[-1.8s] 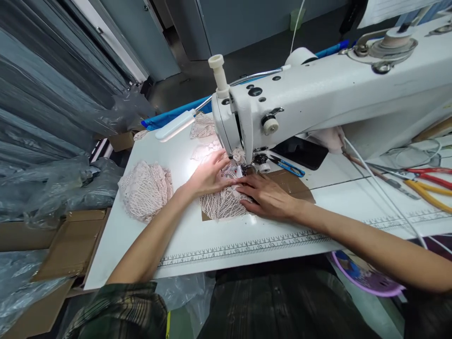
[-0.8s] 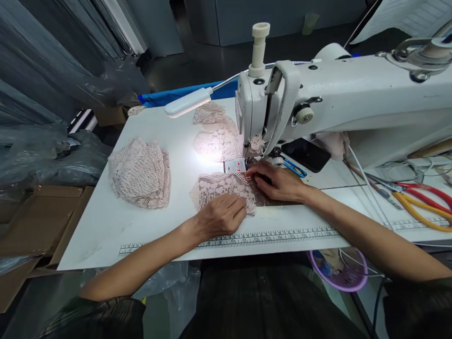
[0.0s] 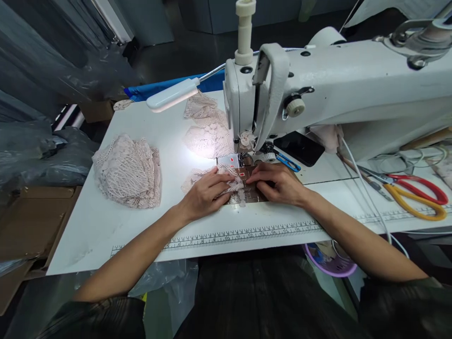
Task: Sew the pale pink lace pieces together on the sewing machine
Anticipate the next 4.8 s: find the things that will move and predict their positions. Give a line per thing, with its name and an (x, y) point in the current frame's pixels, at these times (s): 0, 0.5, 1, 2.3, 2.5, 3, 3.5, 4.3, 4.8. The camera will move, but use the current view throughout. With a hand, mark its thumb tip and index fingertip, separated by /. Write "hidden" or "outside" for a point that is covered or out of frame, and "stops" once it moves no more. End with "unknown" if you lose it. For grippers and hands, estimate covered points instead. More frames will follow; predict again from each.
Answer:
left hand: (231, 194)/(231, 192) (233, 201)/(238, 198) (238, 208)/(240, 206) (231, 201)/(237, 196) (231, 200)/(239, 195) (236, 203)/(241, 199) (236, 203)/(242, 200) (243, 210)/(237, 182) (240, 202)/(237, 179)
right hand: (258, 183)/(246, 185) (256, 196)/(245, 202) (253, 185)/(238, 177) (254, 184)/(237, 178) (254, 185)/(237, 181) (257, 183)/(239, 178) (260, 182)/(242, 177) (252, 193)/(239, 193) (252, 193)/(238, 192)

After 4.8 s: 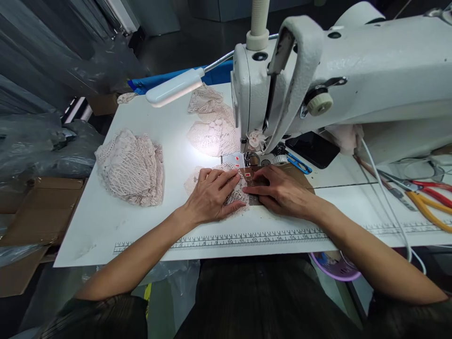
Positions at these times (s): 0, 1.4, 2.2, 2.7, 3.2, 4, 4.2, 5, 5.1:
pale pink lace piece: (219, 187) (220, 187) (221, 180) (222, 179) (220, 181) (220, 181) (220, 180) stops
left hand: (245, 205)/(242, 180) (246, 205)/(242, 180) (241, 184)/(246, 170) (242, 182)/(246, 169) (244, 184)/(244, 170) (244, 185)/(244, 170) (244, 185)/(245, 169) (243, 181)/(247, 171) (243, 180)/(246, 170)
right hand: (258, 195)/(243, 194) (257, 195)/(243, 193) (257, 189)/(243, 185) (258, 188)/(245, 183) (257, 189)/(242, 186) (257, 188)/(242, 186) (257, 189)/(243, 185) (258, 187)/(242, 178) (257, 186)/(242, 176)

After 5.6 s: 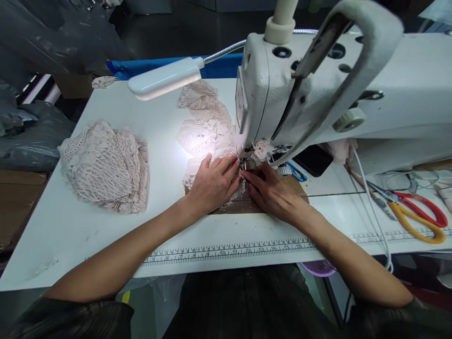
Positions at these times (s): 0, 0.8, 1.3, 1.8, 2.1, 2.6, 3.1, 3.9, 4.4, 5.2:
pale pink lace piece: (213, 180) (214, 172) (220, 172) (221, 169) (219, 171) (220, 173) (217, 173) (214, 174) stops
left hand: (240, 179)/(239, 171) (226, 164)/(226, 168) (236, 191)/(241, 191) (238, 193)/(241, 192) (237, 193)/(240, 193) (238, 194)/(240, 194) (238, 195)/(238, 196) (238, 202)/(240, 195) (238, 198)/(240, 184) (241, 196)/(239, 175)
right hand: (251, 185)/(241, 176) (252, 199)/(241, 187) (253, 201)/(241, 192) (255, 198)/(241, 188) (254, 189)/(241, 178) (258, 187)/(244, 175) (256, 192)/(240, 187) (254, 193)/(242, 185) (253, 186)/(241, 175) (254, 185)/(242, 175)

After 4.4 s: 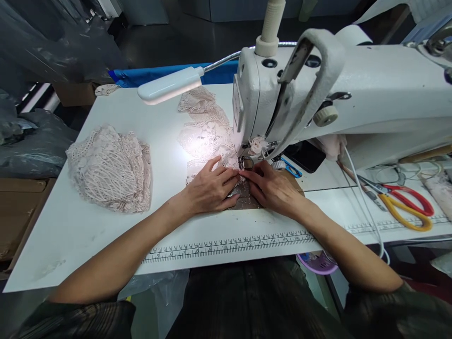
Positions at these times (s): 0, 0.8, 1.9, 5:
pale pink lace piece: (213, 171) (213, 170) (211, 166) (211, 183)
left hand: (238, 195)/(239, 182) (241, 193)/(238, 173) (237, 186)/(238, 170) (224, 167)/(225, 146)
right hand: (251, 183)/(240, 173) (253, 182)/(241, 173) (257, 166)/(259, 171) (277, 145)/(280, 152)

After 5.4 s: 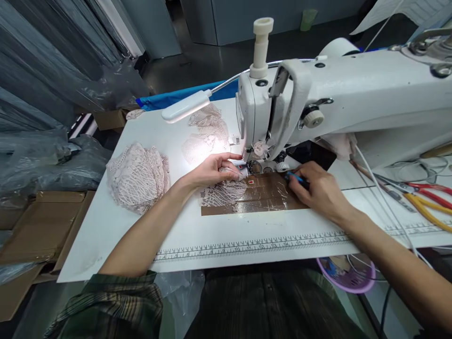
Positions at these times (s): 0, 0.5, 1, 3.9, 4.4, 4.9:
pale pink lace piece: (223, 191) (224, 191) (223, 192) (228, 184) (228, 184) (228, 152)
pale pink lace piece: (205, 148) (205, 148) (205, 148) (194, 162) (207, 140) (223, 115)
blue thread snips: (297, 178) (243, 172) (243, 173) hidden hidden hidden
left hand: (241, 180)/(243, 161) (240, 178)/(241, 155) (239, 176)/(239, 154) (186, 150)/(187, 141) (207, 168)/(200, 167) (230, 147)/(231, 143)
right hand: (290, 178)/(292, 182) (246, 174)/(252, 178) (243, 174)/(251, 179) unknown

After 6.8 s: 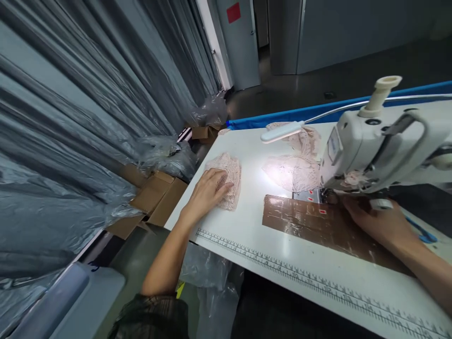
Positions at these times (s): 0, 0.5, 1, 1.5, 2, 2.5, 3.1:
pale pink lace piece: (222, 179) (224, 179) (282, 219) (294, 219) (295, 219) (298, 221) (294, 240)
left hand: (231, 185)/(230, 177) (234, 175)/(234, 181) (274, 197)/(272, 198) (295, 202)/(290, 190) (296, 216)/(292, 211) (293, 204)/(285, 210) (294, 217)/(296, 222)

